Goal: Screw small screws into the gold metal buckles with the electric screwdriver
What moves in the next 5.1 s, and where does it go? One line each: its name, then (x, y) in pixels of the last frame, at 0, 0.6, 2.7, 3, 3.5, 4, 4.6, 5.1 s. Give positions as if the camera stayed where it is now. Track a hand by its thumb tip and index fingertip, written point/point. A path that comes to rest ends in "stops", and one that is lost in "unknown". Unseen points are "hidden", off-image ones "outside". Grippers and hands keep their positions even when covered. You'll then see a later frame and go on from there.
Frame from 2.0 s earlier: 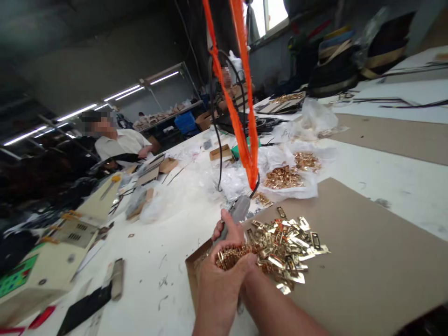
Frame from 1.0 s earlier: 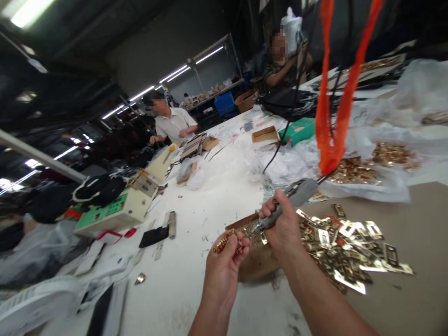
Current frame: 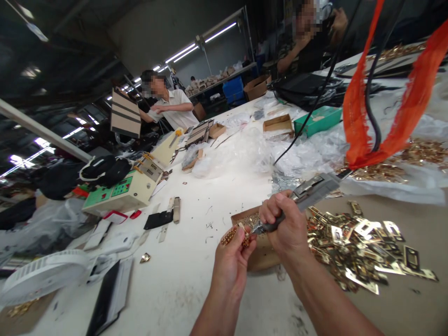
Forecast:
grey electric screwdriver: (297, 203) (307, 198) (302, 186) (303, 191) (302, 197) (300, 199) (308, 197) (308, 198)
stack of gold buckles: (234, 235) (240, 237) (301, 220) (260, 221) (234, 232) (235, 230) (235, 231) (242, 235)
left hand: (244, 227)/(242, 227) (252, 232)/(247, 229) (330, 225)/(318, 215) (280, 219)/(268, 211) (245, 225)/(239, 220) (246, 223)/(240, 219) (246, 225)/(240, 222) (257, 231)/(249, 225)
right hand: (276, 194)/(284, 207) (293, 186)/(293, 200) (289, 175)/(282, 193) (293, 178)/(289, 192) (294, 182)/(292, 198) (282, 189)/(287, 201) (294, 185)/(293, 201) (297, 183)/(295, 200)

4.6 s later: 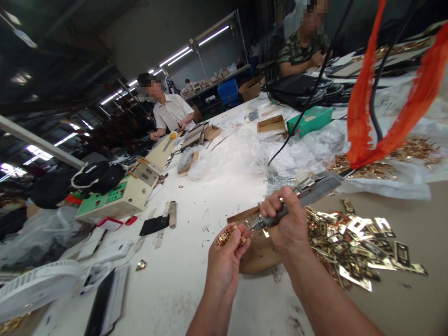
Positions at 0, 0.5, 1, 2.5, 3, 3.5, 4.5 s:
grey electric screwdriver: (298, 199) (298, 199) (300, 199) hidden (295, 196) (287, 199) (300, 197)
stack of gold buckles: (230, 235) (236, 238) (236, 241) (292, 214) (226, 234) (233, 231) (234, 233)
left hand: (240, 229)/(235, 225) (250, 234)/(243, 228) (250, 236)/(242, 230) (319, 212)/(304, 203) (239, 225)/(236, 222) (245, 227)/(242, 223) (246, 229)/(244, 225)

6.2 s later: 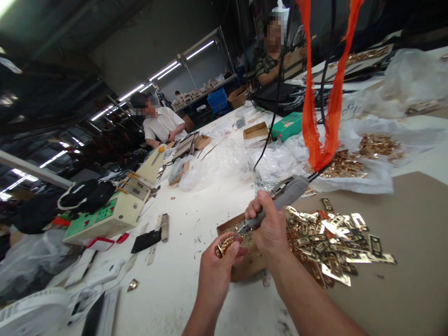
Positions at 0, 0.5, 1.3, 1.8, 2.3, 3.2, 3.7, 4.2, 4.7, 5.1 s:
grey electric screwdriver: (275, 203) (278, 201) (273, 196) (277, 193) (269, 202) (266, 205) (267, 183) (274, 199) (271, 203) (270, 206)
stack of gold buckles: (226, 245) (227, 245) (253, 241) (271, 224) (217, 238) (221, 239) (222, 238) (222, 237) (226, 242) (225, 242)
left hand: (239, 240)/(235, 234) (240, 242)/(236, 235) (276, 237)/(262, 225) (291, 226)/(280, 214) (227, 236)/(225, 230) (225, 235)/(228, 232) unknown
right hand: (260, 190)/(264, 203) (262, 190)/(266, 203) (264, 183)/(263, 197) (260, 184)/(260, 197) (259, 188)/(263, 201) (247, 199)/(252, 208) outside (279, 180)/(273, 196) (259, 191)/(263, 206) (256, 195)/(262, 206)

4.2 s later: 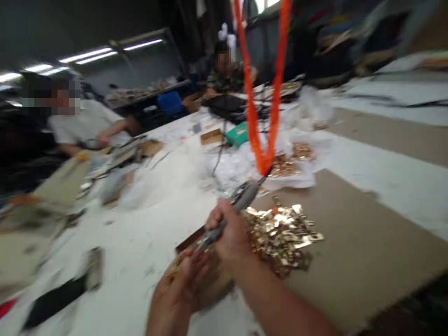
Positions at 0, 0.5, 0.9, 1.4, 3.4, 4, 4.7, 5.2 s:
grey electric screwdriver: (230, 211) (228, 216) (227, 219) (228, 218) (227, 210) (219, 225) (219, 225) (223, 222)
stack of gold buckles: (175, 271) (180, 276) (179, 277) (179, 282) (178, 267) (163, 289) (164, 287) (166, 284)
left hand: (202, 250)/(199, 246) (192, 269)/(197, 262) (191, 266)/(196, 259) (194, 270)/(199, 265) (197, 250)/(200, 239) (176, 271)/(182, 264) stops
right hand: (234, 190)/(229, 207) (214, 206)/(221, 220) (212, 209)/(219, 220) (210, 213)/(219, 220) (216, 203)/(218, 218) (205, 215)/(215, 227) stops

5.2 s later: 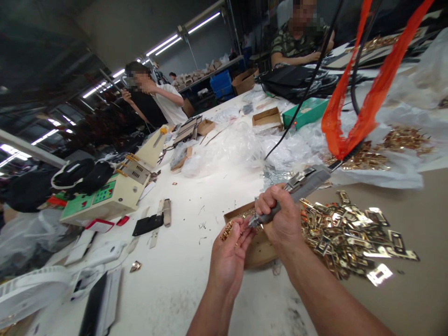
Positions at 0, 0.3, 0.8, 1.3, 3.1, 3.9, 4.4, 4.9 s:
stack of gold buckles: (228, 231) (235, 233) (239, 235) (238, 234) (243, 211) (228, 233) stops
left hand: (237, 223)/(242, 221) (245, 228)/(248, 224) (253, 229)/(256, 224) (252, 229)/(253, 224) (260, 196)/(257, 191) (235, 222)/(241, 219) (238, 222)/(243, 219) (239, 224)/(246, 221)
right hand: (272, 187)/(279, 197) (283, 179)/(284, 196) (281, 182)/(285, 194) (284, 179)/(287, 194) (284, 173)/(277, 180) (272, 183)/(277, 198) (265, 189)/(273, 199) (277, 182)/(282, 196)

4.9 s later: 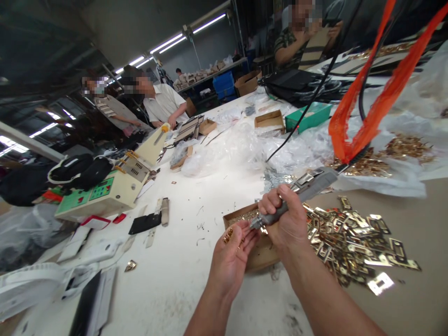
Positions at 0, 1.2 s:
stack of gold buckles: (229, 235) (240, 238)
left hand: (240, 226)/(247, 223) (253, 233)/(253, 226)

